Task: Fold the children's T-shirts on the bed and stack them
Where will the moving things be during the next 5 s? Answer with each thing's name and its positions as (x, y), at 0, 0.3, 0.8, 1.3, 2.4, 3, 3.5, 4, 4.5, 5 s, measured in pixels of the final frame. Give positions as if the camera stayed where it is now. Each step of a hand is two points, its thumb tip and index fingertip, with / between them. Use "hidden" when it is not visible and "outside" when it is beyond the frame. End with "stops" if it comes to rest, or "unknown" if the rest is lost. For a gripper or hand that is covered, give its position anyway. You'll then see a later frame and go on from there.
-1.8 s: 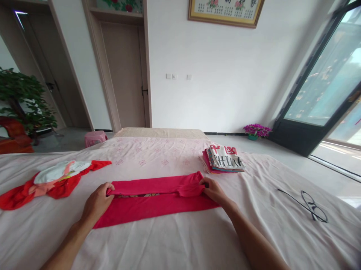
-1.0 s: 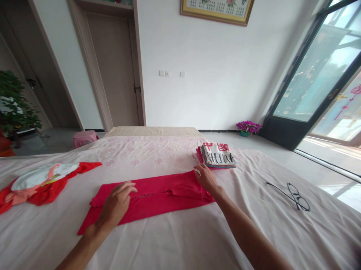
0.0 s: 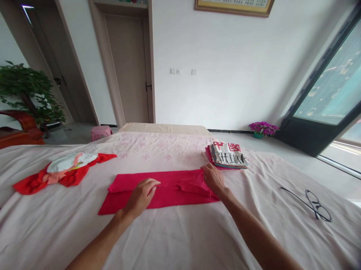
bright pink T-shirt: (162, 190) (159, 191) (158, 190) (159, 191) (161, 190) (158, 191) (159, 190) (168, 189) (179, 189) (181, 188)
left hand: (154, 187)/(160, 183) (112, 182)/(111, 181) (109, 187)/(111, 183) (116, 185)/(116, 183) (124, 185)/(128, 178) (114, 188)/(108, 190) (119, 187)/(112, 191) (142, 177)/(141, 173) (168, 183)/(167, 176) (176, 178)/(172, 176)
right hand: (206, 171)/(201, 169) (187, 195)/(188, 193) (194, 184)/(193, 188) (193, 193)/(192, 193) (194, 177)/(197, 167) (182, 186)/(183, 175) (182, 186)/(183, 176) (190, 182)/(188, 174) stops

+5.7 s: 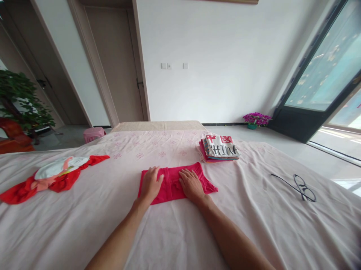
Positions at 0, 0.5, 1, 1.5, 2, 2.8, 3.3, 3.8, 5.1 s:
bright pink T-shirt: (173, 184) (158, 186) (145, 187) (146, 188) (146, 187) (143, 185) (149, 187) (141, 187) (168, 184)
right hand: (181, 179)/(179, 172) (204, 166)/(202, 161) (203, 171)/(200, 167) (185, 167)/(175, 160) (180, 166)/(174, 166) (173, 171)/(170, 164) (164, 178)/(164, 167) (144, 194)/(143, 180) (177, 175)/(174, 163)

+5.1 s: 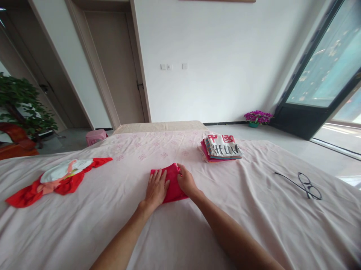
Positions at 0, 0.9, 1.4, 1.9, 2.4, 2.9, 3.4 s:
bright pink T-shirt: (171, 184) (171, 185) (170, 184) (169, 185) (167, 185) (209, 138) (223, 141)
left hand: (168, 180)/(166, 171) (169, 181)/(168, 173) (150, 182)/(148, 175) (143, 184)/(141, 176) stops
right hand: (181, 176)/(177, 164) (172, 180)/(173, 169) (184, 174)/(185, 169) unknown

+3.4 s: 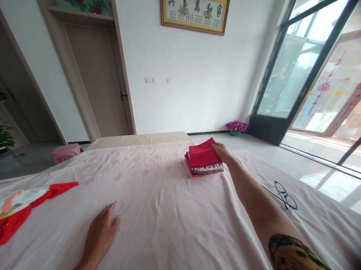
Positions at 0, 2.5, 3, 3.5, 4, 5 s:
white printed top with orange trim: (16, 202) hidden (111, 203) (104, 201) (133, 211) (133, 213)
right hand: (211, 145)/(211, 148) (166, 203)/(160, 197) (160, 208)/(157, 205) (138, 207)/(138, 213) (174, 205)/(172, 205) (149, 183)/(149, 184)

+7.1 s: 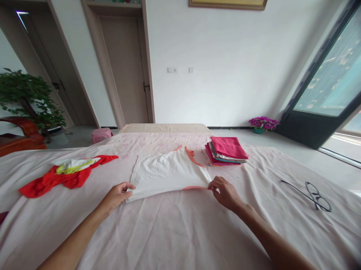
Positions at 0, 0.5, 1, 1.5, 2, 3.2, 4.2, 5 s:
white printed top with orange trim: (168, 174) (167, 181) (167, 181) (167, 181) (167, 181) (170, 181) (165, 183) (166, 179)
left hand: (134, 193)/(135, 189) (145, 173)/(147, 171) (148, 164)/(146, 162) (154, 163)/(150, 157) (164, 171)/(159, 165) (156, 203)/(157, 190) (130, 220)/(140, 215) (136, 178)/(137, 179)
right hand: (216, 192)/(209, 191) (191, 176)/(185, 170) (196, 171)/(198, 164) (177, 159)/(180, 153) (176, 171)/(178, 162) (216, 187)/(214, 180) (208, 198)/(199, 201) (198, 172)/(198, 174)

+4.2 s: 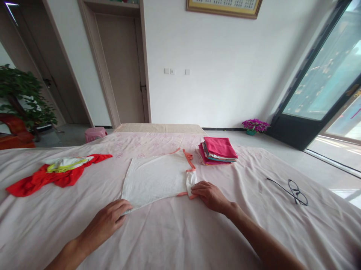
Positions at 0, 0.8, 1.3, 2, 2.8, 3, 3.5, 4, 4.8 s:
left hand: (123, 215)/(133, 211) (130, 176)/(131, 177) (143, 178)/(146, 173) (140, 184)/(138, 174) (140, 183)/(139, 174) (134, 174)/(137, 173) (136, 163)/(137, 160) (128, 175)/(129, 174) (146, 174)/(150, 174)
right hand: (198, 194)/(191, 197) (191, 171)/(190, 173) (185, 174)/(183, 169) (188, 159)/(186, 157) (185, 158)/(180, 159) (185, 156)/(181, 155) (185, 159)/(182, 158) (192, 168)/(186, 168) (183, 176)/(179, 177)

